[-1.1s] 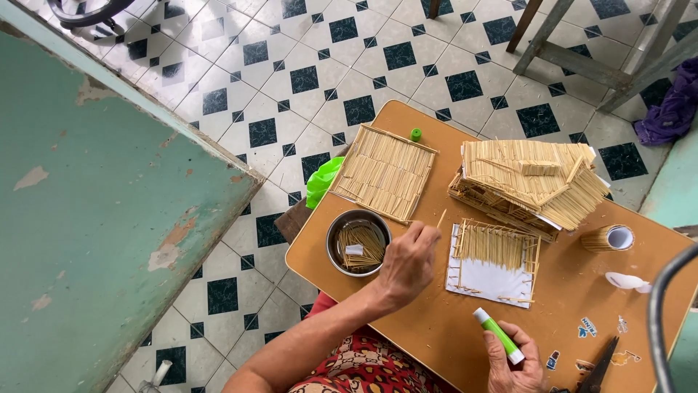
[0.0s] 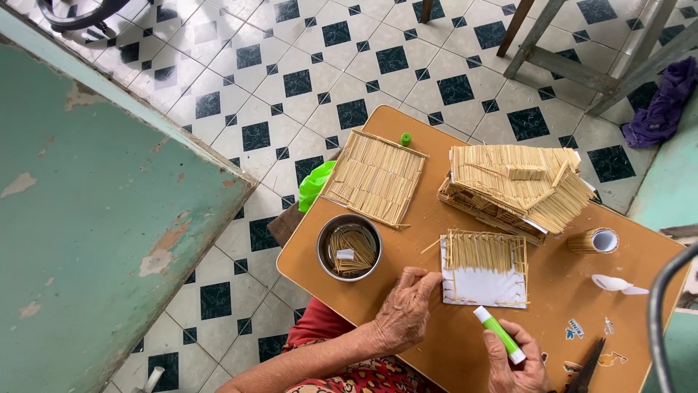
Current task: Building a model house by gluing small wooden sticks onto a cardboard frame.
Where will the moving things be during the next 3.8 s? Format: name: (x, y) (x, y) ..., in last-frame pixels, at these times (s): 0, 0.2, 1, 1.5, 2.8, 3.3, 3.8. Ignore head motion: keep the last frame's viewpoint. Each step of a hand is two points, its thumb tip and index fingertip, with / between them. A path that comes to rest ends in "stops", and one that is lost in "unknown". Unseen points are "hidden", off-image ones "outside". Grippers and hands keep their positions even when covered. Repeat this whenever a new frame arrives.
green and white glue stick: (499, 334) (505, 341) (511, 348) (508, 345) hidden hidden (487, 318)
white cardboard panel partly covered with sticks: (484, 269) (491, 275) (498, 281) stops
small wooden stick: (431, 246) (431, 246) (438, 274) (431, 271) hidden hidden hidden
left hand: (415, 305)/(440, 273) (423, 316)/(449, 290) (441, 286)/(430, 278) (426, 285)/(420, 294) (426, 293)/(430, 291) (449, 297)/(428, 301) (441, 297)/(426, 300)
right hand: (490, 332)/(503, 325) (495, 337)/(509, 331) (498, 344)/(514, 337) (496, 342)/(510, 334) unknown

